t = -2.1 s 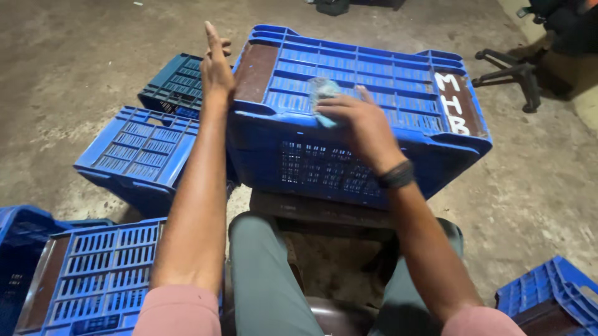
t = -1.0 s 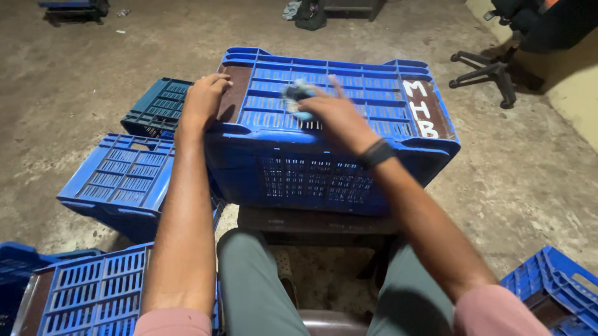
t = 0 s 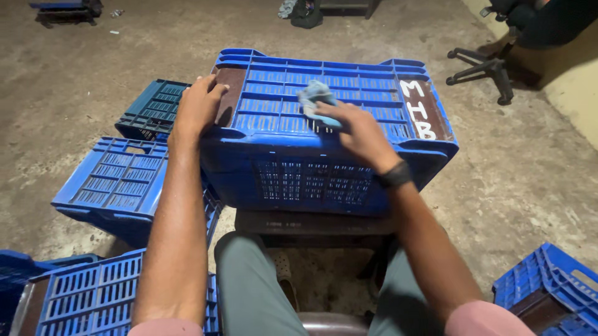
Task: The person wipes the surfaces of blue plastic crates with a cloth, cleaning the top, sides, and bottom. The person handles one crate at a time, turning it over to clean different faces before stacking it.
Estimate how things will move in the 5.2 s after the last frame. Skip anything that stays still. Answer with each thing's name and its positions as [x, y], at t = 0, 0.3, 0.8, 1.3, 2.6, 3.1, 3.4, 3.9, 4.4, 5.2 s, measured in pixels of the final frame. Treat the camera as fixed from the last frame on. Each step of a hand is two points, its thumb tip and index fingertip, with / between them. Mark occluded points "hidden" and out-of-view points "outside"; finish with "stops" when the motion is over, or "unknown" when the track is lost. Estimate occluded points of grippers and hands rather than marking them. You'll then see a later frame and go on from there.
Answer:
light blue cloth: [319, 102] [391, 113] [302, 80] [282, 87] [276, 92] [368, 75] [304, 70] [244, 63] [289, 64] [261, 62]
left hand: [225, 86]/[216, 76] [226, 83]/[217, 80] [218, 64]/[195, 54] [214, 60]/[197, 56] [246, 86]/[232, 82] [269, 121]/[260, 95] [249, 81]/[244, 75] [223, 66]/[227, 66] [223, 64]/[230, 75] [231, 65]/[232, 76]
right hand: [346, 133]/[320, 109] [402, 147]/[386, 120] [291, 92]/[285, 85] [302, 105]/[283, 93] [291, 103]/[278, 94] [372, 89]/[362, 73] [302, 90]/[298, 81] [243, 95]/[235, 96] [314, 82]/[287, 70] [275, 85]/[261, 72]

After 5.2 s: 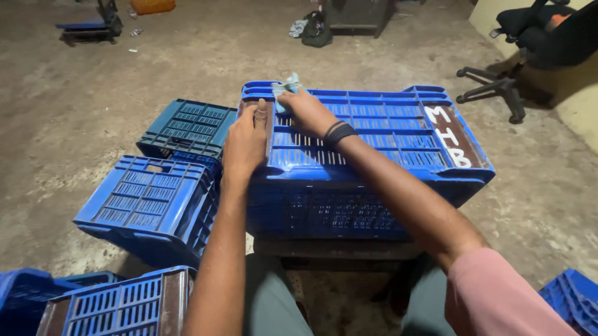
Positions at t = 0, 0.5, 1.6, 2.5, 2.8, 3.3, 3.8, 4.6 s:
light blue cloth: [285, 92] [390, 92] [421, 106] [424, 103] [427, 117] [416, 134] [291, 156] [256, 137]
left hand: [263, 101]/[260, 109] [258, 102]/[257, 111] [256, 100]/[255, 118] [258, 101]/[256, 120] [250, 99]/[255, 111] [247, 99]/[248, 104] [239, 100]/[240, 100] [220, 109]/[225, 89]
right hand: [298, 114]/[284, 102] [396, 97]/[393, 106] [449, 137]/[414, 111] [439, 123]/[418, 103] [432, 150]/[409, 122] [422, 164]/[412, 130] [311, 192]/[288, 163] [267, 159]/[242, 145]

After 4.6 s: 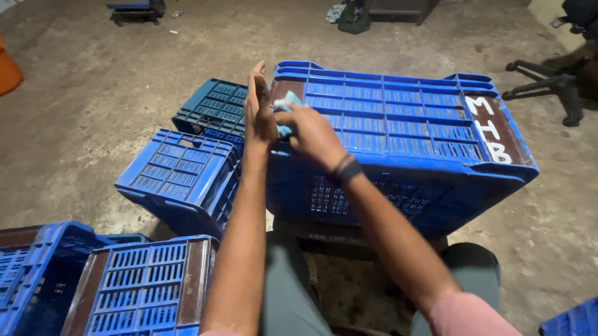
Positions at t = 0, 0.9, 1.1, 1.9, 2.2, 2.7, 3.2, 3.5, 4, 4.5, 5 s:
light blue cloth: [286, 112] [314, 126] [378, 130] [329, 92] [347, 100] [397, 82] [298, 62] [361, 75] [443, 88] [321, 93] [450, 91]
left hand: [254, 79]/[260, 61] [250, 79]/[255, 66] [255, 77]/[257, 67] [286, 73]/[276, 80] [287, 73]/[279, 83] [290, 74]/[280, 84] [282, 77]/[280, 91] [282, 75]/[280, 92] [293, 77]/[284, 89] stops
right hand: [294, 135]/[271, 118] [335, 162]/[309, 139] [408, 172]/[380, 142] [294, 109]/[278, 98] [353, 112]/[328, 102] [404, 90]/[400, 77] [287, 91]/[278, 79] [376, 92]/[349, 75] [449, 106]/[431, 85] [334, 116]/[311, 96] [466, 115]/[443, 94]

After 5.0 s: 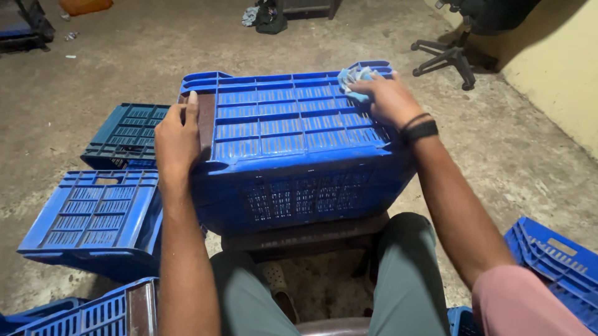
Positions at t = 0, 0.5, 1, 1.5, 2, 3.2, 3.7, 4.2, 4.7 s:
blue plastic crate marked MHB: [299, 147] [302, 146] [305, 147] [305, 147] [305, 146] [315, 104] [297, 99] [300, 103] [310, 99]
light blue cloth: [355, 83] [255, 132] [360, 136] [315, 144] [436, 146] [411, 111] [311, 166] [299, 187] [232, 84]
left hand: [195, 95]/[191, 111] [197, 96]/[193, 112] [195, 96]/[193, 113] [196, 97]/[194, 114] [198, 98]/[192, 113] [253, 182]/[234, 165] [284, 200]/[260, 179] [259, 200]/[255, 178] [277, 181]/[274, 167]
right hand: [374, 102]/[350, 86] [284, 162]/[244, 139] [383, 173]/[348, 147] [333, 181]/[302, 151] [430, 172]/[421, 160] [356, 146]/[400, 134] [306, 211]/[306, 198] [308, 205]/[303, 188] [259, 113]/[246, 97]

